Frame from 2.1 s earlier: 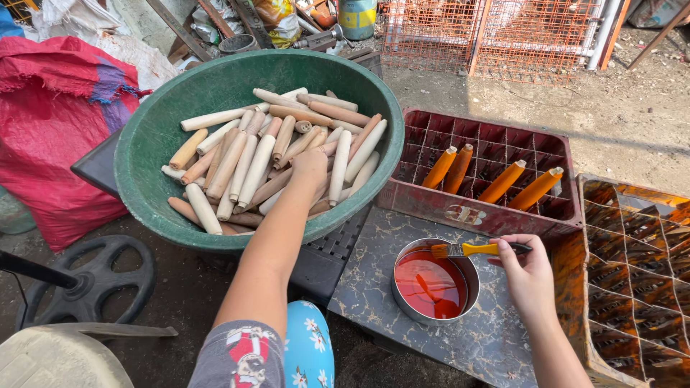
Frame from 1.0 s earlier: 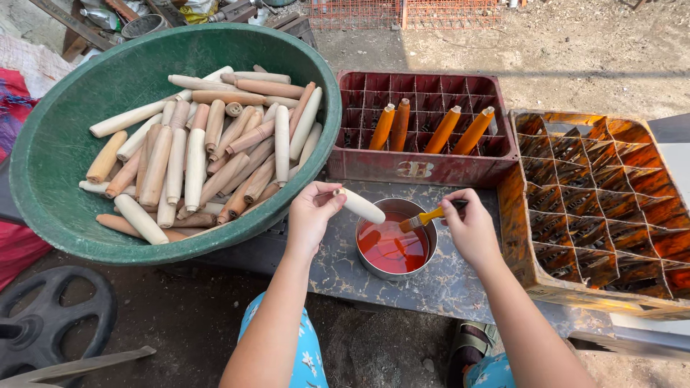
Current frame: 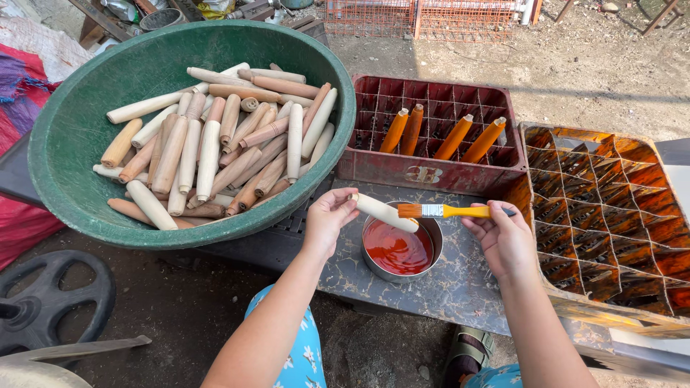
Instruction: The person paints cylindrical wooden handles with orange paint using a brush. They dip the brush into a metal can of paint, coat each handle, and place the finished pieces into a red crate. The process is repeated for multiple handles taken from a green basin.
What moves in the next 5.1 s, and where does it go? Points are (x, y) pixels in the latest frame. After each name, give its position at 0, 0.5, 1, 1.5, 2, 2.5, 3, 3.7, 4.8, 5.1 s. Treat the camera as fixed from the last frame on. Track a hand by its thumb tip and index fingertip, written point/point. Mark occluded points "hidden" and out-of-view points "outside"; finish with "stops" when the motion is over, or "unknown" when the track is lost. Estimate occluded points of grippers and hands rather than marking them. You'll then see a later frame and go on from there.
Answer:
yellow-handled paintbrush: (455, 211) (465, 214) (443, 214) (446, 217) (456, 214) (435, 233) (458, 219) (434, 211) (461, 213) (478, 214)
cylindrical wooden handle: (385, 212) (384, 208) (401, 219) (403, 217) (390, 211) (372, 203) (381, 204) (399, 212) (382, 202) (382, 201)
left hand: (355, 200)/(357, 190) (346, 196)/(349, 188) (372, 203)/(373, 196) (370, 202)/(370, 198) (352, 196)/(352, 193) (337, 192)/(335, 190) (341, 191)/(340, 193) (363, 196)/(359, 201) (338, 189)/(338, 195) (335, 189)/(336, 195)
right hand: (497, 202)/(492, 203) (505, 205)/(506, 205) (482, 209)/(482, 209) (486, 207)/(486, 208) (494, 204)/(496, 205) (443, 222)/(450, 220) (495, 206)/(495, 206) (478, 210)/(476, 210) (504, 212)/(502, 211) (519, 212)/(518, 211)

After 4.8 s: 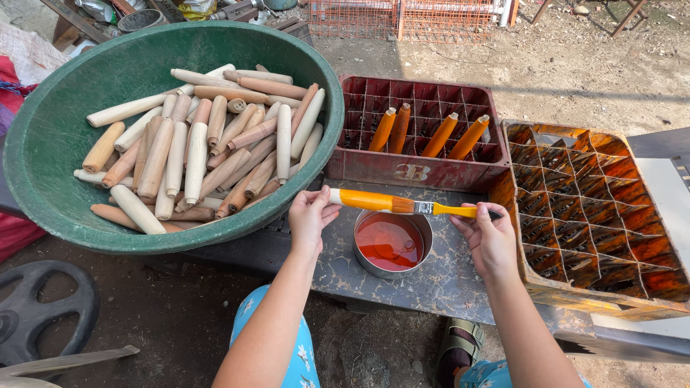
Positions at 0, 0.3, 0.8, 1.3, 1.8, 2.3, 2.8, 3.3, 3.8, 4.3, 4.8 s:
yellow-handled paintbrush: (445, 209) (461, 209) (440, 219) (437, 221) (444, 215) (436, 215) (440, 207) (422, 204) (426, 205) (429, 204) (439, 202)
cylindrical wooden handle: (369, 200) (368, 199) (359, 206) (360, 203) (381, 210) (382, 211) (372, 208) (389, 213) (380, 204) (381, 203) (370, 211)
left hand: (324, 188)/(325, 195) (322, 189)/(322, 195) (319, 192)/(318, 191) (328, 191)/(325, 190) (357, 203)/(352, 196) (365, 209)/(358, 202) (352, 204)/(348, 196) (358, 203)/(358, 194) (355, 199)/(352, 193) (351, 197)/(347, 195) (341, 195)/(340, 188)
right hand: (486, 206)/(484, 205) (500, 206)/(499, 205) (464, 209)/(465, 209) (465, 209)/(467, 210) (469, 206)/(472, 207) (460, 205)/(462, 206) (477, 199)/(478, 199) (465, 200)/(464, 199) (464, 200)/(465, 199) (464, 203)/(466, 200) (476, 196)/(478, 196)

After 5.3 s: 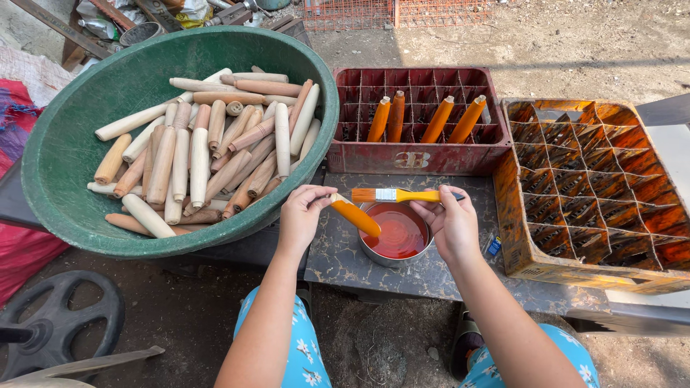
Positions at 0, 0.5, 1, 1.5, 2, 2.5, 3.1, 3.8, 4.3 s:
yellow-handled paintbrush: (409, 195) (399, 205) (398, 199) (396, 211) (413, 214) (414, 203) (401, 203) (394, 204) (402, 213)
left hand: (329, 200)/(332, 190) (325, 203)/(323, 191) (324, 202)/(321, 193) (320, 206)/(323, 195) (318, 202)/(319, 191) (321, 202)/(328, 193) (322, 203)/(330, 197) (331, 203)/(331, 196) (321, 202)/(317, 196)
right hand: (446, 188)/(443, 188) (433, 194)/(433, 194) (433, 191)/(434, 190) (426, 199)/(428, 200) (427, 200)/(432, 199) (448, 195)/(445, 198) (439, 192)/(438, 193) (431, 192)/(431, 192) (431, 202)/(434, 203)

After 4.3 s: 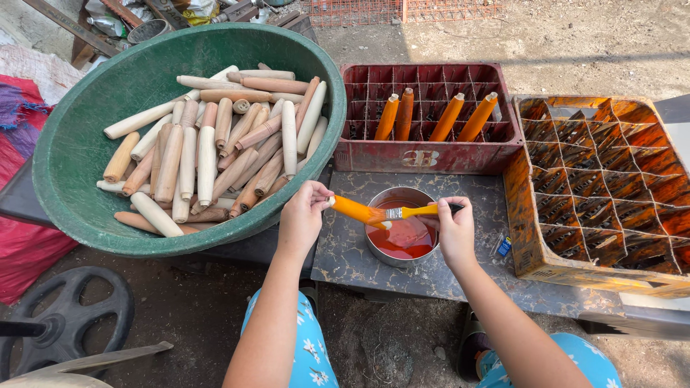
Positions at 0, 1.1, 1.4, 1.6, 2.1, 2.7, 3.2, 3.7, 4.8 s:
yellow-handled paintbrush: (413, 211) (407, 211) (409, 214) (409, 209) (418, 211) (420, 206) (432, 205) (426, 198) (420, 194)
left hand: (330, 199)/(326, 193) (332, 203)/(327, 198) (332, 203)/(327, 197) (331, 204)/(327, 198) (326, 202)/(325, 195) (328, 206)/(329, 199) (328, 203)/(334, 197) (345, 204)/(350, 196) (350, 207)/(349, 199)
right hand: (443, 200)/(445, 201) (421, 202)/(426, 200) (420, 203)/(427, 201) (432, 194)/(436, 194) (437, 195)/(441, 195) (446, 191)/(449, 191) (447, 196)/(453, 196) (464, 191)/(462, 191) (459, 182)/(460, 181)

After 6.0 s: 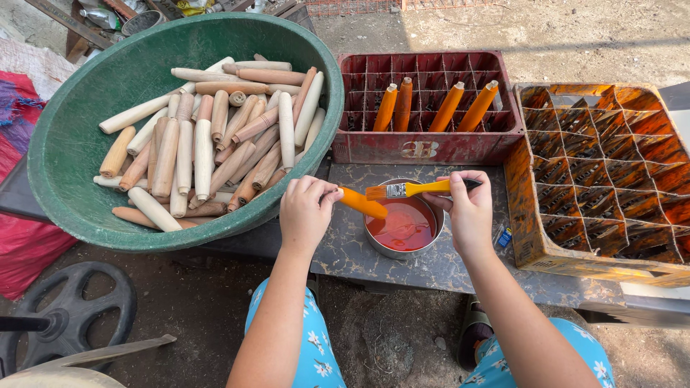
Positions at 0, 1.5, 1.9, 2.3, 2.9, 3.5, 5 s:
yellow-handled paintbrush: (418, 189) (412, 205) (427, 208) (436, 196) (441, 197) (449, 194) (484, 198)
cylindrical wooden handle: (361, 203) (356, 205) (358, 210) (350, 209) (349, 211) (356, 208) (512, 115)
left hand: (341, 193)/(334, 192) (331, 188)/(316, 203) (323, 195)/(315, 202) (310, 210)/(308, 206) (307, 220)/(307, 215) (312, 216)/(313, 211) (512, 85)/(513, 82)
right hand: (456, 176)/(458, 174) (443, 191)/(445, 190) (448, 194)/(452, 194) (466, 181)/(469, 181) (475, 184)/(475, 187) (482, 181)/(483, 183) (472, 195)/(475, 179)

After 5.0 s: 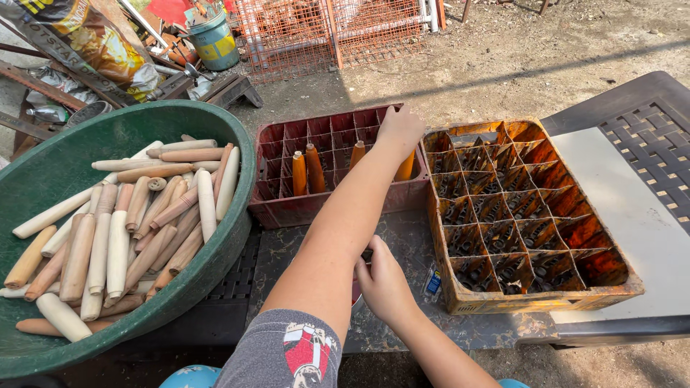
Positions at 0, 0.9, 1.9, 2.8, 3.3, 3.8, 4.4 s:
yellow-handled paintbrush: (367, 255) (354, 258) (330, 232) (344, 258) (362, 238) (347, 246) (361, 247)
cylindrical wooden handle: (206, 205) (206, 205) (169, 187) (284, 263) (298, 258) (304, 255) (287, 260)
left hand: (410, 133)/(411, 130) (208, 164)/(217, 157) (167, 186)/(147, 187) (260, 265)/(258, 249) (258, 255)/(263, 244) (258, 250)/(265, 242) (247, 252)/(254, 245)
right hand: (354, 254)/(357, 237) (359, 250)/(367, 245) (342, 222)/(349, 217) (345, 248)/(353, 243) (395, 222)/(396, 222) (380, 234)/(382, 234) (387, 231)/(391, 230)

